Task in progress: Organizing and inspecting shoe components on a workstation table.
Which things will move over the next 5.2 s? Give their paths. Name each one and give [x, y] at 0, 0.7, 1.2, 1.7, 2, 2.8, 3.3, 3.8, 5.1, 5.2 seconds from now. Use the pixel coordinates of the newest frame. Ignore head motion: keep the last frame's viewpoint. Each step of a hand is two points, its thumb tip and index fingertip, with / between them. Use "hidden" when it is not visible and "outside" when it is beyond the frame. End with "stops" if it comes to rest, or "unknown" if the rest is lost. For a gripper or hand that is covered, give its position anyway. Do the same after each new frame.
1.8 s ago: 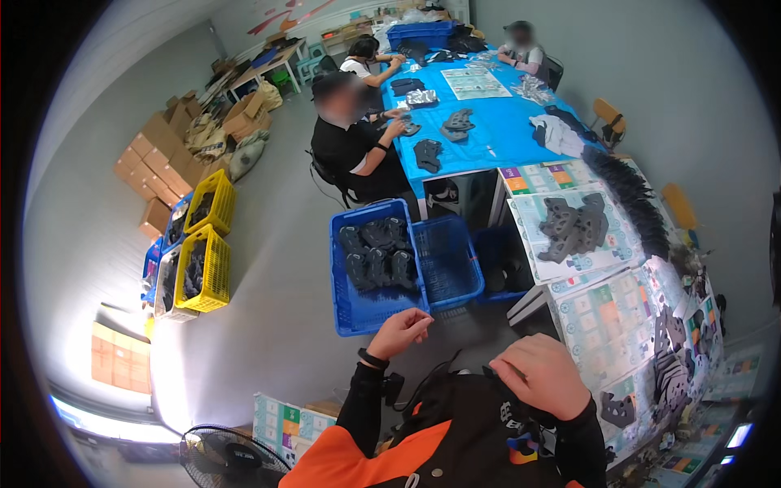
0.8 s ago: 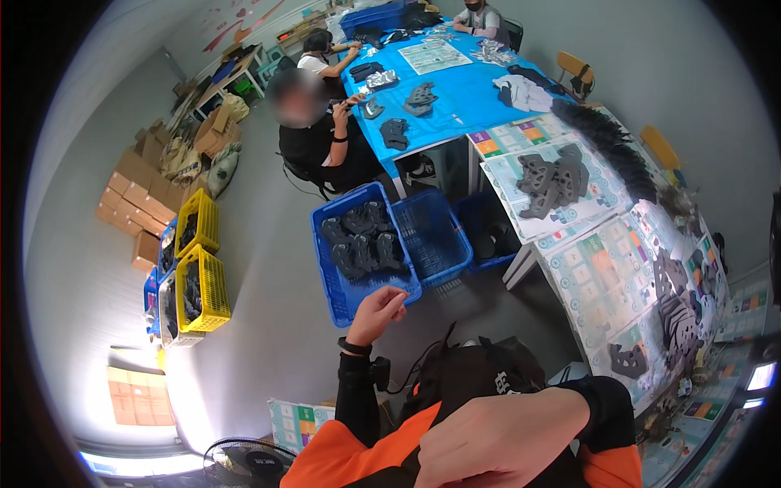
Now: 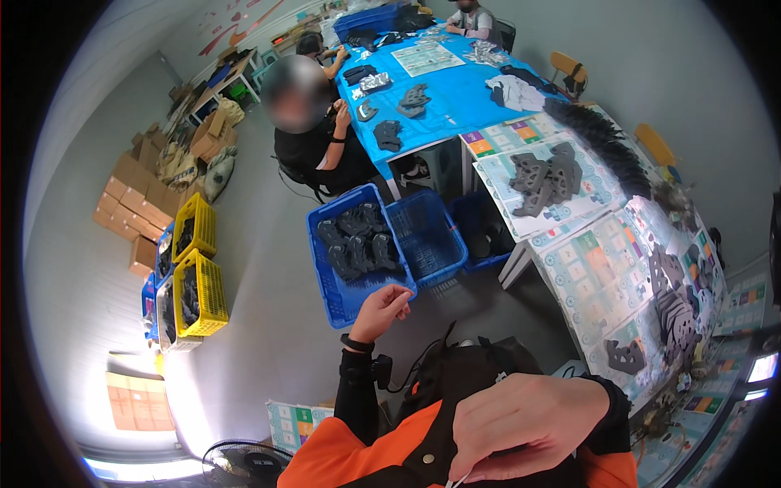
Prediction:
right hand: [468, 480]/[453, 479] [470, 476]/[465, 477] [465, 477]/[457, 479] [466, 467]/[458, 468] [463, 465]/[455, 465] [455, 463]/[446, 463] [442, 415]/[409, 401] [425, 307]/[376, 271] [472, 298]/[469, 268] [474, 297]/[469, 279]

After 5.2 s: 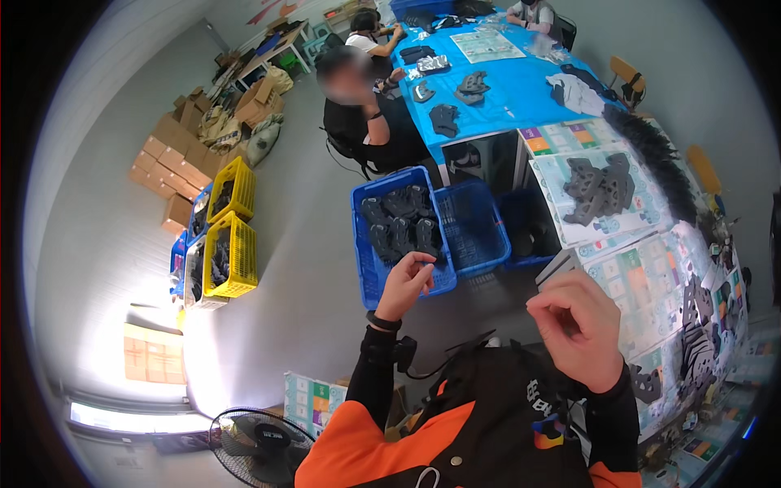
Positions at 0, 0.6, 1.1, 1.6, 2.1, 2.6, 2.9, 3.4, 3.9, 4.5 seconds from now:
left hand: [431, 268]/[434, 264] [436, 276]/[438, 274] [413, 273]/[412, 269] [424, 274]/[424, 269] [431, 277]/[431, 273] [430, 282]/[429, 278] [409, 289]/[407, 282] [396, 300]/[391, 292] [448, 305]/[443, 298] [487, 286]/[463, 239]
right hand: [536, 314]/[537, 296] [543, 337]/[536, 309] [533, 356]/[526, 336] [542, 347]/[533, 330] [546, 345]/[536, 329] [545, 346]/[535, 329] outside [691, 448]/[678, 448] [567, 332]/[562, 326] [539, 285]/[564, 208]

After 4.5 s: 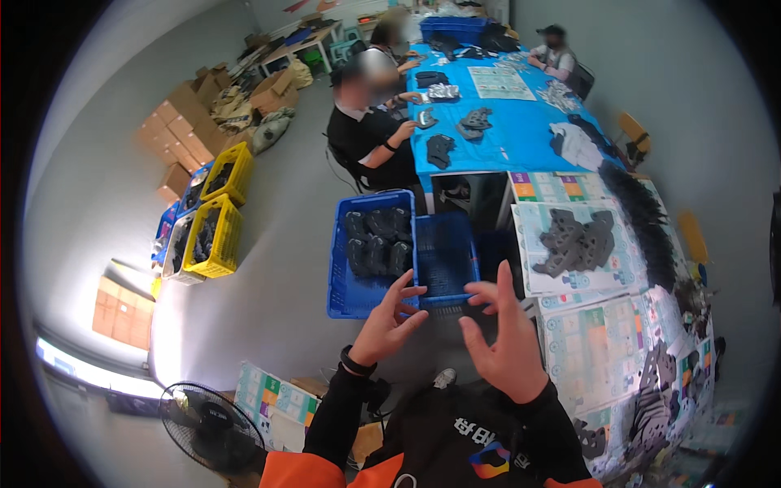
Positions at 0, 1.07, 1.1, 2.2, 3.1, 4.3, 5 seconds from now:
left hand: [424, 319]/[410, 271] [464, 349]/[459, 292] [463, 349]/[459, 292] [432, 349]/[434, 321] [411, 343]/[416, 328] [413, 334]/[420, 322] [414, 327]/[421, 318]
right hand: [460, 329]/[492, 263] [497, 335]/[494, 303] [501, 334]/[499, 305] [513, 342]/[511, 331] [509, 334]/[506, 326] [512, 342]/[509, 335] outside

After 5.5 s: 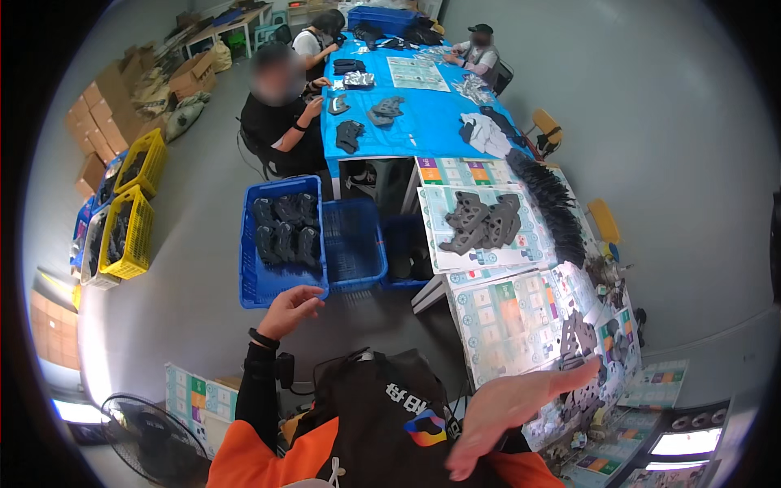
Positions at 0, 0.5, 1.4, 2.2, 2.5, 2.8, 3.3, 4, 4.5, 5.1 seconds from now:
left hand: [316, 301]/[322, 293] [323, 288]/[330, 280] [268, 275]/[272, 259] [285, 277]/[291, 264] [287, 282]/[293, 271] [295, 284]/[299, 272] [283, 277]/[292, 263] [195, 459]/[237, 446] [279, 473]/[308, 476] [404, 445]/[410, 456]
right hand: [615, 364]/[454, 455] [582, 398]/[462, 427] [328, 475]/[313, 459] [318, 457]/[262, 397] [364, 398]/[344, 281] outside/[353, 477] outside/[249, 451] outside unknown

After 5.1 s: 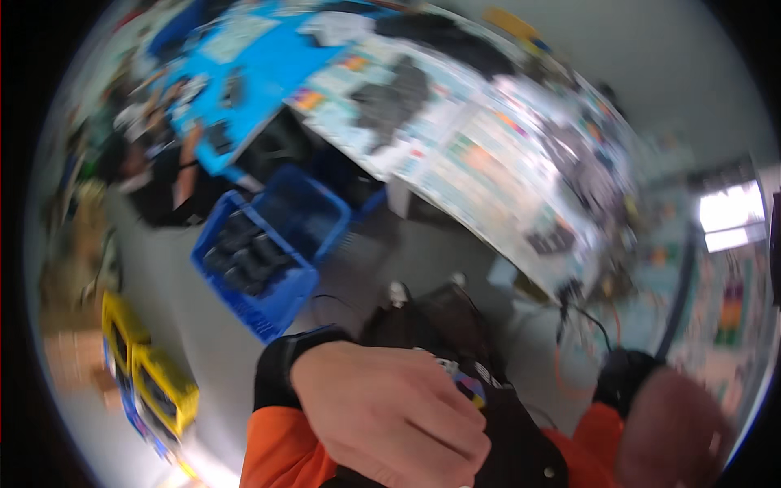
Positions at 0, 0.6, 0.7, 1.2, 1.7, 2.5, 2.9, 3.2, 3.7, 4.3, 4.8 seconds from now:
glue spray gun with hose: [570, 296] [570, 296] [570, 296] [570, 291] [558, 268] [547, 266] [546, 264] [548, 264] [548, 264] [563, 260] [571, 257]
left hand: outside/[438, 487] [440, 254]/[434, 245] [472, 252]/[464, 246] [514, 242]/[509, 232] [521, 245]/[514, 242] [525, 245]/[523, 239] stops

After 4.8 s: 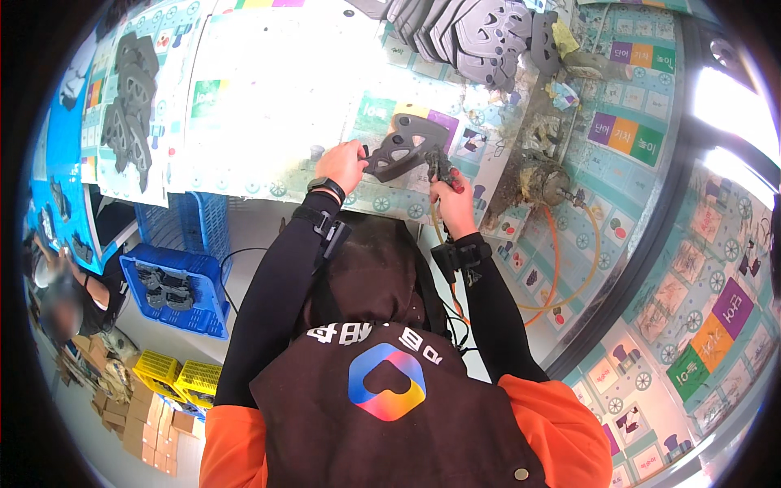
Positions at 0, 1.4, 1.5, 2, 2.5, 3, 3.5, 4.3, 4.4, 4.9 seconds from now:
gray perforated foam shoe piece: [406, 145] [408, 145] [407, 145] [409, 144] [408, 145] [401, 143] [295, 107] [124, 123] stops
glue spray gun with hose: [441, 170] [435, 170] [433, 170] [421, 175] [413, 181] [421, 191] [474, 170] hidden hidden hidden
left hand: [364, 163]/[358, 156] [365, 163]/[360, 156] [365, 162]/[360, 156] [365, 161]/[359, 156] [366, 163]/[359, 157] [359, 159]/[355, 157] [253, 156]/[252, 151] [143, 181]/[149, 184] [182, 233]/[187, 238] [267, 315]/[271, 316]
right hand: [434, 185]/[434, 179] [432, 186]/[430, 179] [431, 185]/[429, 179] [413, 194]/[412, 185] [410, 200]/[409, 193] [412, 203]/[412, 191] [474, 183]/[492, 164] [384, 131]/[394, 117] [356, 110]/[354, 94] [259, 122]/[249, 114]

